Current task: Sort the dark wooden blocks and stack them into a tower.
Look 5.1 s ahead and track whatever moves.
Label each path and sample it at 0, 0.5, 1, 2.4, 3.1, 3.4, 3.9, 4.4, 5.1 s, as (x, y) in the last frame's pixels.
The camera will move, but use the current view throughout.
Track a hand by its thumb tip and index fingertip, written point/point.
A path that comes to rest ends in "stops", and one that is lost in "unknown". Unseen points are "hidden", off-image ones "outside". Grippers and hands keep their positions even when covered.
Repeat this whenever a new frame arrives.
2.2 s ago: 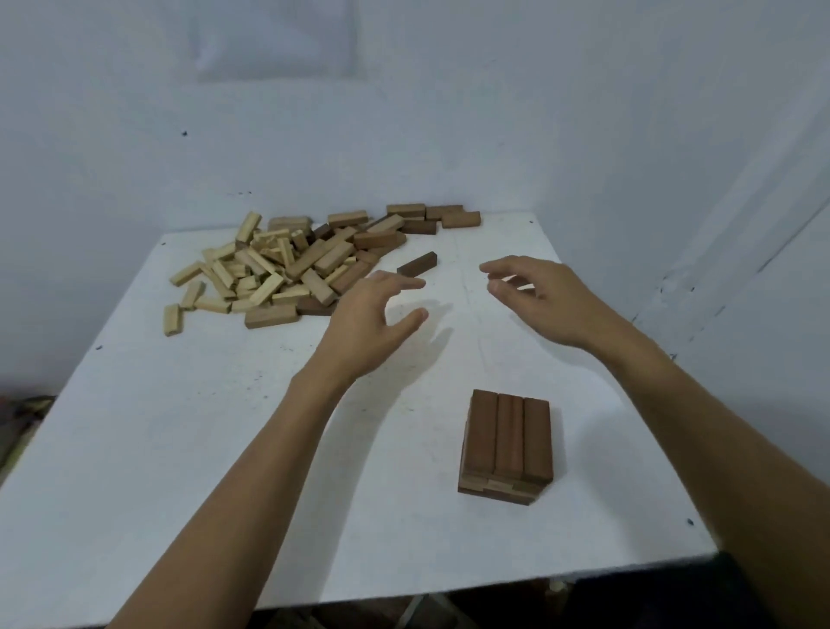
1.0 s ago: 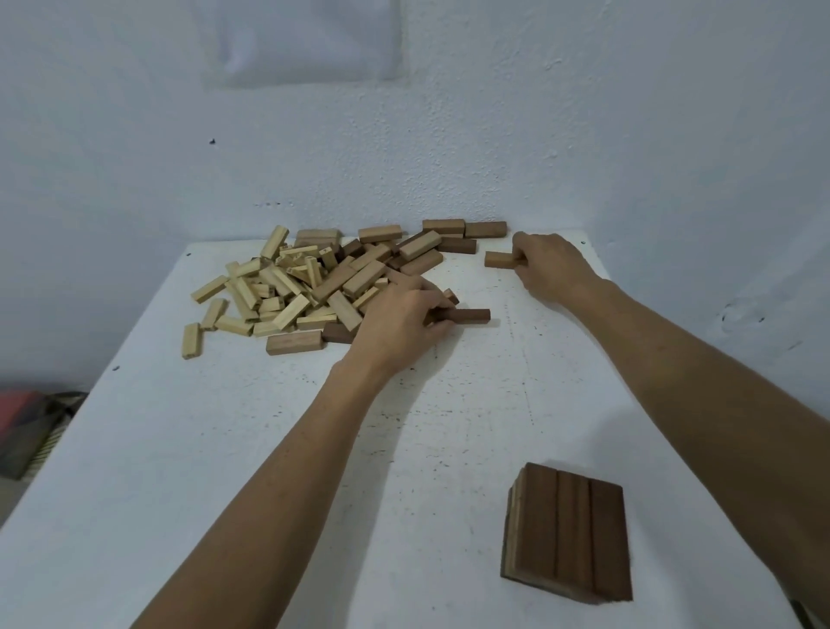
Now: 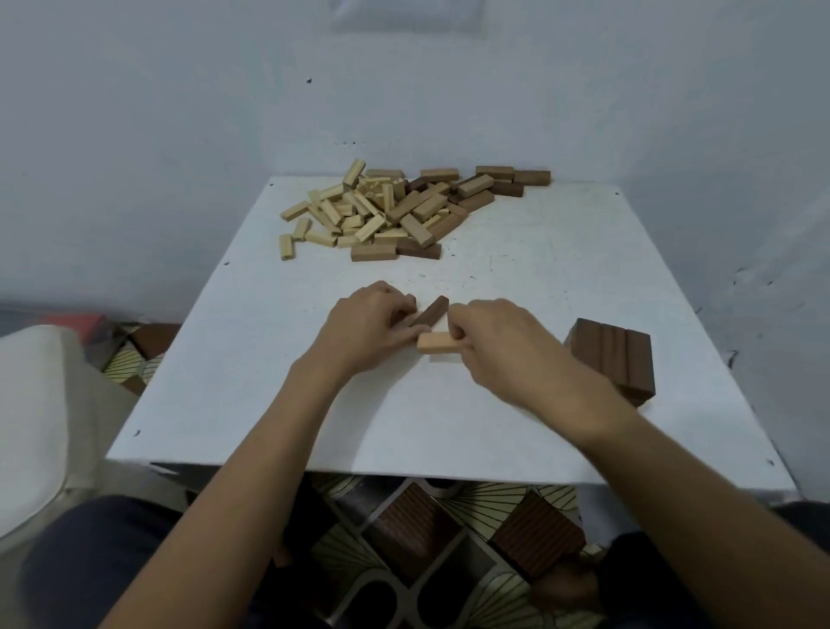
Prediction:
orange-brown wooden block: (441, 342) (425, 359) (425, 354) (417, 351) (417, 349) (416, 350) (419, 351) (417, 354) (539, 339)
dark brown wooden block: (431, 313) (430, 336) (421, 335) (417, 334) (417, 333) (416, 334) (419, 335) (417, 336) (540, 315)
medium brown wooden block: (430, 289) (406, 317) (399, 318) (415, 319) (415, 319) (414, 320) (416, 320) (413, 321) (541, 296)
left hand: (423, 323)/(416, 319) (406, 332)/(414, 329) (371, 321)/(392, 306) (406, 360)/(389, 308) (406, 357)/(388, 311) (407, 358)/(388, 312) (405, 359)/(385, 294) (402, 363)/(391, 288) (516, 348)/(510, 229)
right hand: (467, 337)/(459, 337) (451, 363)/(445, 356) (442, 359)/(436, 333) (434, 357)/(450, 306) (433, 355)/(446, 308) (433, 356)/(447, 310) (438, 355)/(449, 295) (432, 359)/(440, 289) (551, 352)/(581, 236)

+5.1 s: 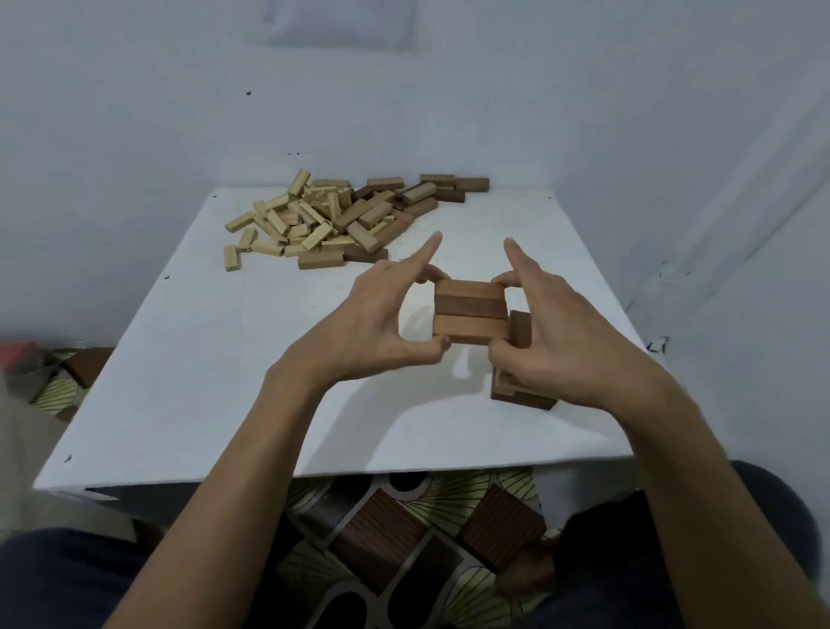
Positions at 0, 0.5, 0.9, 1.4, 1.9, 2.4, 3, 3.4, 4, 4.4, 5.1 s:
orange-brown wooden block: (469, 329) (544, 348) stops
dark brown wooden block: (469, 307) (545, 326) stops
medium brown wooden block: (468, 289) (547, 309) stops
left hand: (448, 339)/(438, 230) (529, 355)/(518, 253) (525, 357)/(521, 259) (522, 365)/(525, 266) (494, 316)/(495, 291) (512, 321)/(509, 291) (511, 321)/(508, 293) (489, 318)/(502, 304) (495, 322)/(528, 311) (496, 320)/(521, 312) (499, 325)/(506, 299)
right hand: (481, 341)/(501, 234) (558, 357)/(579, 263) (562, 363)/(583, 266) (560, 369)/(577, 270) (603, 337)/(582, 307) (591, 339)/(586, 303) (591, 336)/(581, 302) (602, 332)/(551, 312) (594, 334)/(547, 316) (591, 339)/(550, 318) (594, 332)/(555, 310)

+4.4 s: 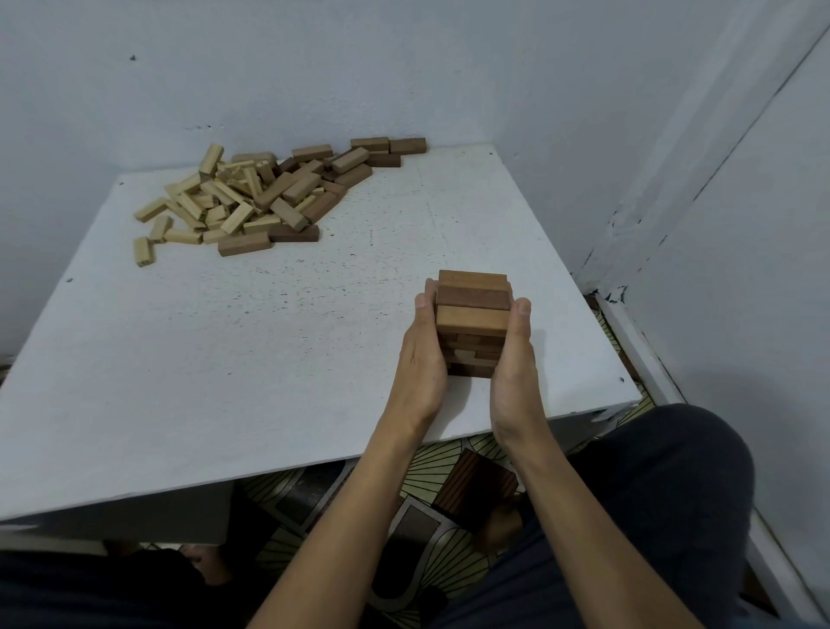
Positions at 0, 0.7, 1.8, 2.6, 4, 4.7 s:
left hand: (421, 291)/(454, 279) (425, 297)/(436, 267) (426, 292)/(431, 259) (420, 297)/(462, 280) (422, 288)/(433, 257) (367, 194)/(370, 181)
right hand: (518, 302)/(485, 282) (517, 295)/(489, 274) (519, 303)/(510, 267) (526, 304)/(473, 285) (529, 300)/(514, 268) (459, 158)/(445, 159)

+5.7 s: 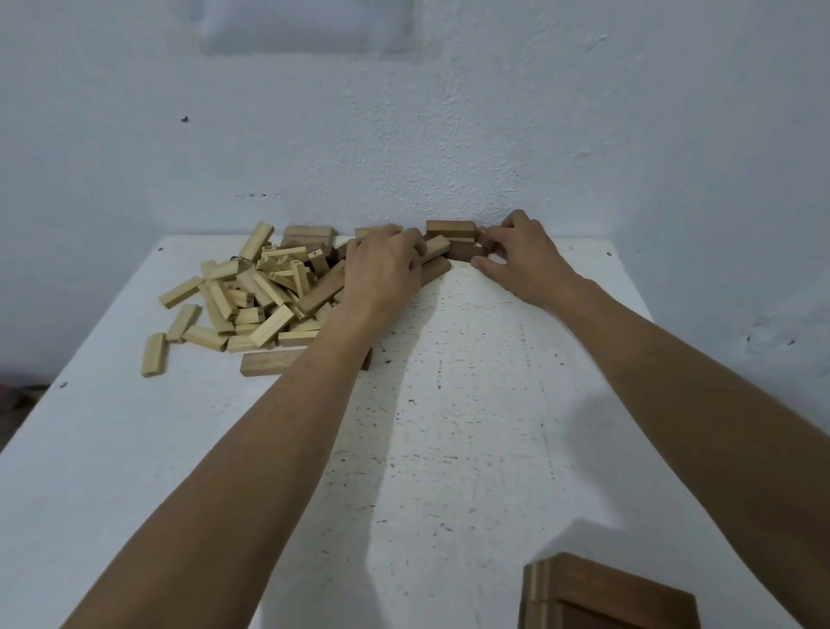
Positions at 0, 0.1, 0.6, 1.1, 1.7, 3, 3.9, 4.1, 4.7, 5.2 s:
pale tan wooden block: (433, 248) (435, 247) (427, 281) (296, 435) (278, 540) (271, 520) (252, 571) (244, 591) (234, 598) (227, 604)
dark brown wooden block: (467, 252) (470, 254) (499, 311) (313, 498) (293, 553) (286, 532) (294, 558) (286, 573) (278, 580) (273, 583)
brown wooden block: (489, 239) (490, 243) (536, 290) (344, 440) (339, 503) (284, 571) (319, 574) (313, 579) (306, 582) (300, 585)
left hand: (410, 255)/(419, 249) (411, 258)/(418, 249) (409, 290)/(411, 278) (261, 450)/(271, 436) (247, 555)/(255, 545) (249, 555)/(256, 529) (262, 621)/(291, 504) outside/(287, 523) outside/(274, 488) outside/(266, 488)
right hand: (474, 262)/(485, 254) (480, 266)/(493, 261) (531, 320)/(544, 309) (326, 507)/(361, 448) (312, 567)/(329, 495) (318, 558)/(316, 541) (308, 614)/(306, 517) outside/(300, 523) outside/(282, 516) outside/(261, 517)

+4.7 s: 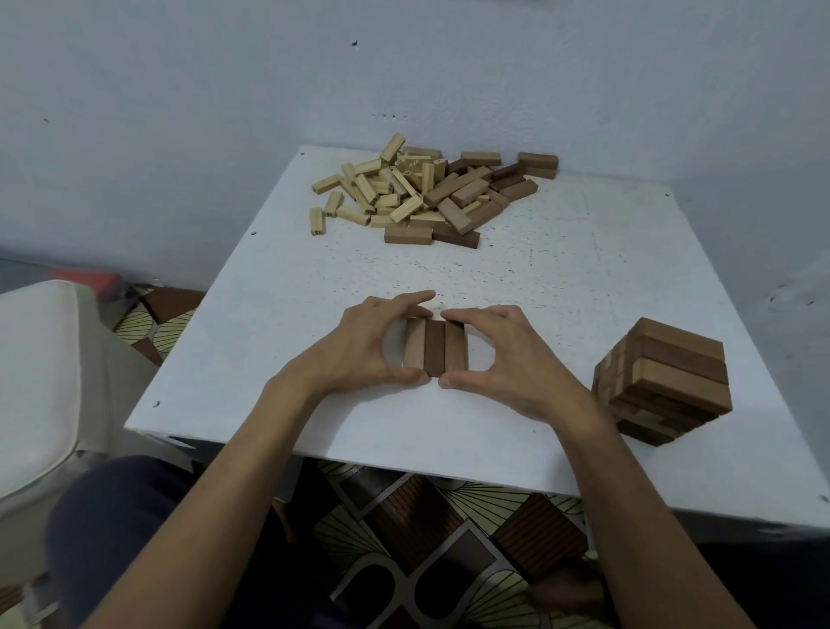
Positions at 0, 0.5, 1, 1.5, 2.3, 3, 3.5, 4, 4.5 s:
pale tan wooden block: (415, 344) (413, 344) (423, 340) (602, 329) (678, 344) (675, 347) (670, 347) stops
dark brown wooden block: (434, 348) (433, 346) (447, 344) (634, 338) (707, 353) (706, 358) (701, 357) (697, 356) (694, 355)
brown wooden block: (455, 348) (453, 346) (472, 344) (666, 342) (738, 359) (736, 364) (729, 366) stops
left hand: (427, 376)/(433, 292) (426, 375)/(430, 289) (437, 378)/(447, 267) (615, 377)/(638, 245) (686, 384)/(717, 278) (690, 391)/(720, 283) (668, 393)/(708, 264) (662, 394)/(712, 273) (664, 393)/(709, 281)
right hand: (440, 381)/(442, 306) (433, 381)/(431, 301) (449, 384)/(446, 292) (629, 381)/(638, 265) (705, 389)/(713, 288) (702, 394)/(711, 291) (704, 411)/(715, 296) (702, 410)/(709, 301) (700, 408)/(704, 309)

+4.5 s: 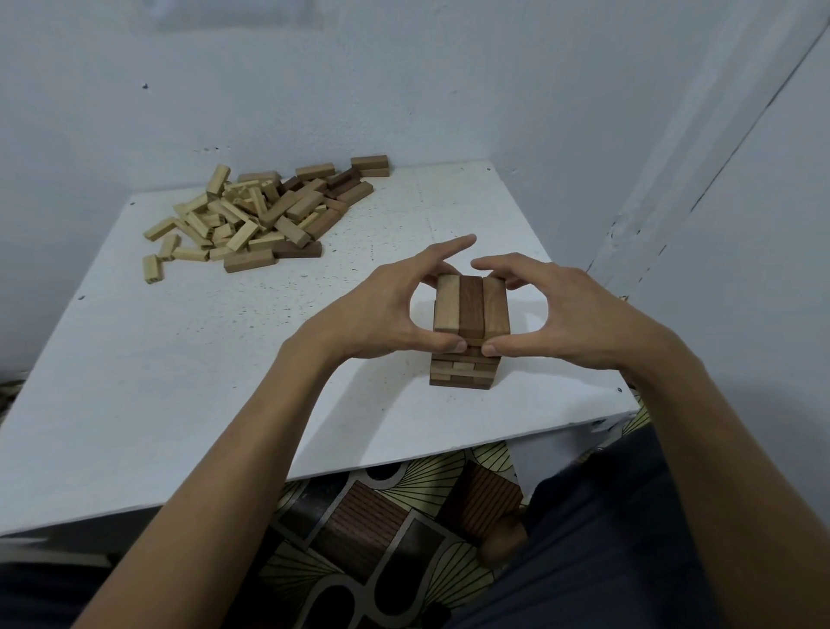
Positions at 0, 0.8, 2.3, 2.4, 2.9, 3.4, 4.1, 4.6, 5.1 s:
light brown wooden block: (371, 167) (371, 167) (371, 167) (371, 167) (371, 167) (371, 167) (369, 164) (396, 167) (381, 183)
pair of brown wooden blocks: (355, 193) (355, 193) (355, 193) (355, 193) (355, 193) (355, 193) (364, 188) (378, 196) (345, 217)
left hand: (459, 343)/(470, 240) (406, 286)/(418, 262) (421, 301)/(447, 285) (421, 302)/(447, 286) (394, 269)/(400, 247) (353, 196)/(356, 189) (353, 197)/(352, 194) (375, 211)/(378, 188) (347, 236)/(344, 206)
right hand: (484, 347)/(472, 264) (542, 295)/(523, 266) (509, 304)/(484, 286) (511, 307)/(485, 287) (583, 220)/(525, 214) (421, 155)/(410, 162) (385, 173)/(381, 163) (408, 179)/(404, 168) (398, 190)/(389, 181)

